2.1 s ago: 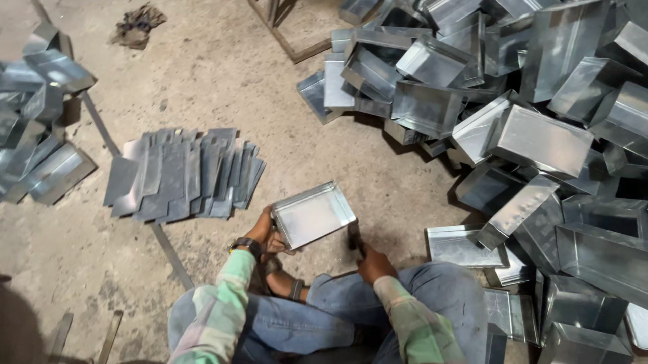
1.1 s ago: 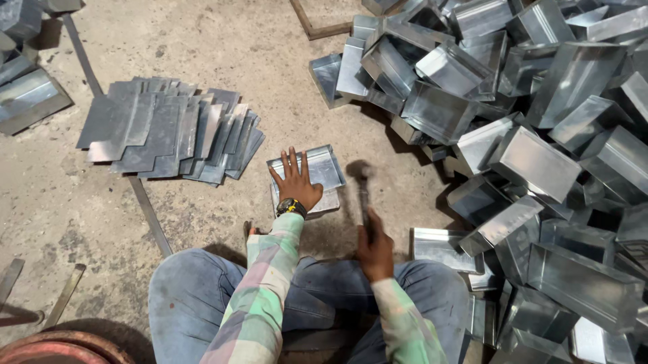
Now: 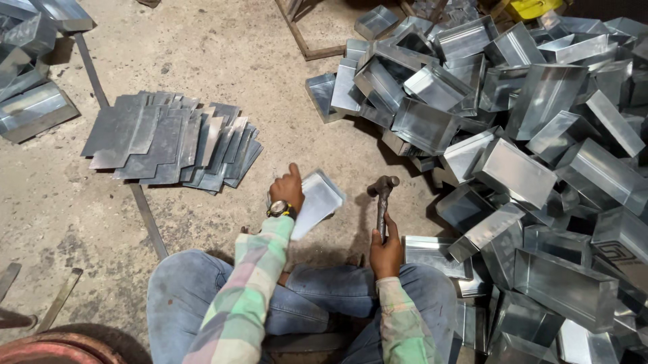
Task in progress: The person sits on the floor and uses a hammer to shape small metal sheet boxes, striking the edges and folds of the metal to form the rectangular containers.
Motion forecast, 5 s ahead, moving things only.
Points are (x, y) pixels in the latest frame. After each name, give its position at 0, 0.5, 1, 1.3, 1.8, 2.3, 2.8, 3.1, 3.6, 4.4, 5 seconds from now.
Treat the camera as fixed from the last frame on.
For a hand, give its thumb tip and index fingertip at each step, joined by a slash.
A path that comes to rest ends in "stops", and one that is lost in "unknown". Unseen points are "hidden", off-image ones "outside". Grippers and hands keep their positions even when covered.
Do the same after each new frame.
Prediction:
ball-peen hammer: (383, 204) (383, 193) (371, 201) (351, 205) (352, 195) (363, 209) (373, 202) (373, 201) (323, 207) (327, 201) (344, 196)
shallow sheet metal tray: (312, 202) (303, 180) (304, 177) (303, 185) (305, 209) (300, 203) (298, 200) (299, 198) (318, 195) (321, 198) (299, 200)
left hand: (295, 188)/(293, 174) (314, 193)/(295, 158) (317, 193)/(298, 157) (320, 201)/(299, 166) (319, 225)/(299, 194) (298, 184)/(301, 182) (308, 205)/(302, 188) (304, 204)/(297, 182) (288, 212)/(279, 195) (286, 202)/(282, 188) (299, 188)/(298, 184)
right hand: (374, 230)/(387, 212) (371, 232)/(386, 213) (366, 233)/(378, 214) (351, 234)/(358, 212) (351, 228)/(358, 207) (361, 236)/(371, 216) (366, 241)/(377, 218) (370, 240)/(382, 217) (328, 239)/(334, 213) (333, 239)/(338, 214) (349, 237)/(354, 210)

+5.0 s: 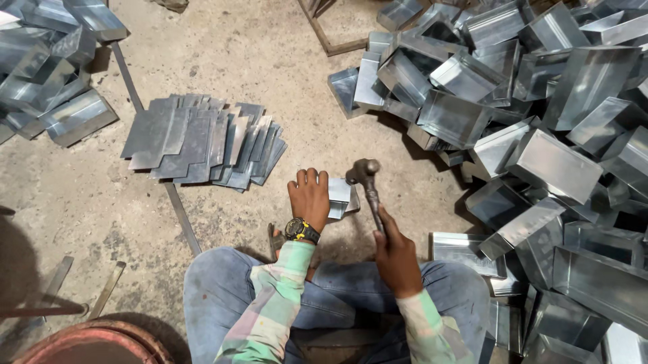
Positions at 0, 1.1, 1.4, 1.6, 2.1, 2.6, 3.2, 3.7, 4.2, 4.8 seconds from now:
ball-peen hammer: (370, 192) (452, 202) (364, 195) (366, 206) (398, 201) (334, 205) (370, 185) (333, 202) (334, 204) (363, 202)
shallow sheet metal tray: (324, 196) (315, 197) (315, 197) (314, 196) (311, 202) (332, 191) (338, 194) (340, 193) (337, 191) (330, 190)
left hand: (323, 185)/(322, 180) (317, 199)/(316, 187) (315, 192)/(315, 186) (315, 192)/(314, 185) (304, 201)/(302, 179) (305, 211)/(293, 192) (311, 212)/(297, 192) (310, 209)/(297, 191) (308, 208)/(298, 193) (309, 204)/(310, 212)
right hand: (376, 233)/(380, 206) (416, 253)/(446, 232) (372, 232)/(378, 211) (371, 245)/(377, 219) (395, 241)/(389, 231) (341, 230)/(347, 227) (366, 236)/(376, 211) (347, 233)/(350, 212) (347, 242)/(353, 220) (370, 236)/(377, 220)

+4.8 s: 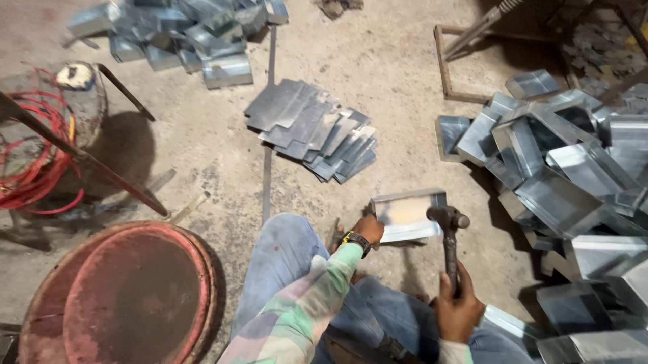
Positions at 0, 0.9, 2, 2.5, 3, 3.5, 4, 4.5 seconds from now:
ball-peen hammer: (450, 241) (441, 270) hidden (406, 281) (484, 241) (464, 250) (456, 242) (470, 256)
shallow sheet metal tray: (409, 216) (294, 43) stops
shallow sheet metal tray: (508, 329) (508, 329) (462, 295) (424, 222) (410, 210) (408, 207) (412, 232) (420, 228)
left hand: (382, 221)/(378, 228) (380, 188)/(379, 179) (431, 288)/(432, 289) (404, 236)/(404, 233) (416, 214)/(397, 184) (408, 218)/(400, 185) (406, 247)/(408, 206) (401, 220)/(401, 203)
right hand: (444, 275)/(455, 263) (439, 295)/(447, 288) (389, 297)/(387, 299) (415, 300)/(414, 298) (472, 280)/(473, 275) (459, 276)/(471, 273) (450, 266)/(461, 260) (463, 283)/(472, 278)

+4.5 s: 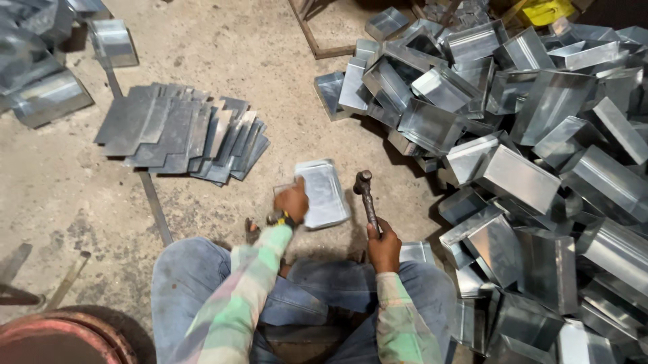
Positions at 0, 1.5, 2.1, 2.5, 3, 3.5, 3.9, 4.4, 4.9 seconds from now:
ball-peen hammer: (368, 200) (362, 197) (366, 189) (376, 190) (345, 197) (311, 206) (327, 204) (375, 191) (406, 204)
shallow sheet metal tray: (322, 193) (302, 200) (303, 194) (303, 194) (305, 194) (324, 192) (325, 193) (283, 196) (299, 194)
left hand: (304, 193)/(298, 177) (298, 180)/(300, 177) (312, 205)/(310, 181) (311, 202)/(311, 182) (276, 202)/(255, 180) (292, 203)/(284, 192) (294, 204)/(280, 194) (321, 195)/(309, 178) (317, 203)/(310, 180)
right hand: (369, 226)/(376, 219) (365, 227)/(372, 217) (363, 227)/(371, 209) (370, 229)/(379, 212) (349, 235)/(355, 213) (322, 243)/(327, 221) (334, 243)/(339, 220) (368, 227)/(381, 208) (381, 240)/(402, 219)

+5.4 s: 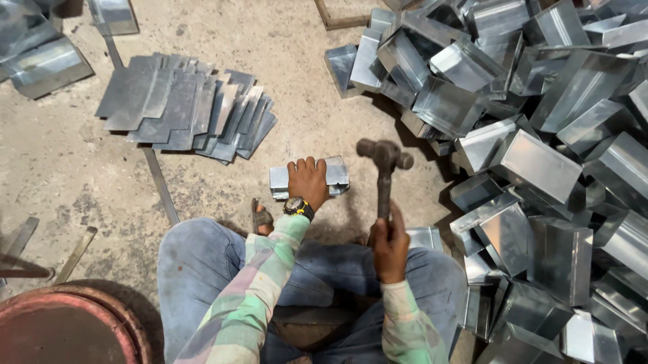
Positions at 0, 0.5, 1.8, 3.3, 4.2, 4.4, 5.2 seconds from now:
ball-peen hammer: (385, 180) (379, 180) (359, 179) (361, 207) (340, 228) (335, 232) (355, 221)
shallow sheet metal tray: (309, 179) (311, 180) (307, 179) hidden hidden hidden (3, 42)
shallow sheet metal tray: (419, 240) (419, 240) (419, 240) (419, 240) (409, 249) (393, 211) (319, 177)
left hand: (320, 176)/(320, 166) (294, 182)/(278, 161) (312, 163)/(313, 159) (215, 102)/(200, 97) (384, 226)/(383, 226) (380, 193)/(377, 194) (312, 174)/(292, 154)
right hand: (378, 220)/(387, 200) (379, 217)/(382, 202) (366, 219)/(376, 193) (367, 233)/(370, 217) (338, 251)/(339, 249) (339, 249)/(341, 245) (362, 244)/(368, 236)

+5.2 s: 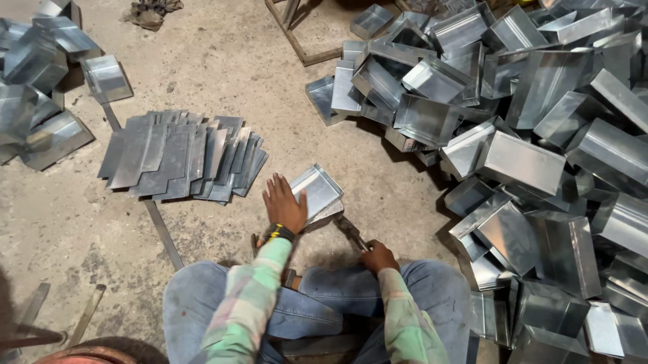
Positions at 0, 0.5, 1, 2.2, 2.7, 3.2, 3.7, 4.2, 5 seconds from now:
ball-peen hammer: (351, 233) (398, 186) (370, 203) (361, 191) (371, 197) (393, 187) (365, 190) (377, 177) (381, 184)
shallow sheet metal tray: (310, 194) (312, 184) (310, 185) (316, 204) (324, 206) (307, 187) (304, 185) (311, 205) (312, 193)
left hand: (303, 192)/(283, 176) (313, 194)/(299, 166) (309, 195)/(299, 166) (317, 219)/(307, 183) (307, 208)/(304, 199) (320, 193)/(296, 167) (313, 198)/(297, 166) (321, 220)/(306, 186) (306, 192)/(307, 185)
right hand: (360, 254)/(366, 246) (391, 226)/(389, 212) (373, 234)/(378, 224) (366, 221)/(369, 211) (371, 223)/(374, 215) (384, 226)/(383, 213) (370, 226)/(372, 219) (370, 217)/(370, 209) (383, 220)/(381, 218)

